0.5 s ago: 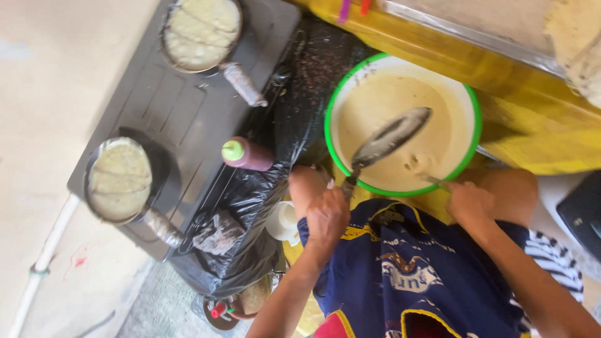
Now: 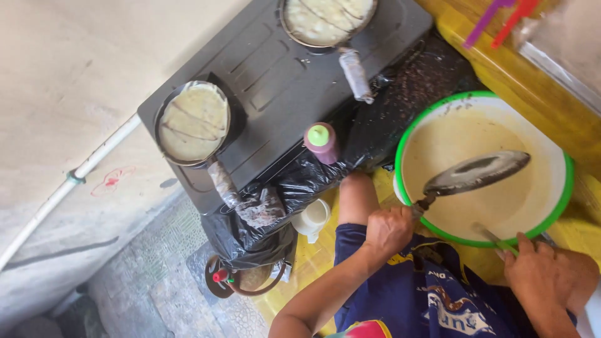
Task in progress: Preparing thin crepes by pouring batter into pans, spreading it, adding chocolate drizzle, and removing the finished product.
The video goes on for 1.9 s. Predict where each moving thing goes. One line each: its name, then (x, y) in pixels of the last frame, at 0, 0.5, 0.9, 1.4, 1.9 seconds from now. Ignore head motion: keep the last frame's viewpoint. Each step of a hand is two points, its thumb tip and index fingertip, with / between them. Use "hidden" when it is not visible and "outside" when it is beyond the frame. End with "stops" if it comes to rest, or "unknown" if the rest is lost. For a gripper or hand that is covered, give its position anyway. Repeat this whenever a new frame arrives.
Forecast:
small frying pan with plain batter: (476, 174) (482, 179) (327, 64) (205, 112) (216, 108)
small frying pan with chocolate-drizzled crepe: (193, 123) (193, 123) (136, 70) (405, 111) outside
green-handled ladle: (498, 242) (510, 253) stops
left hand: (407, 212)/(403, 216) (439, 235)/(434, 245) (307, 158)/(313, 168) (215, 168)/(234, 164) (323, 214)/(342, 230)
right hand: (503, 249)/(517, 234) (237, 169)/(237, 177) (192, 142)/(196, 151) (465, 220)/(440, 207) outside

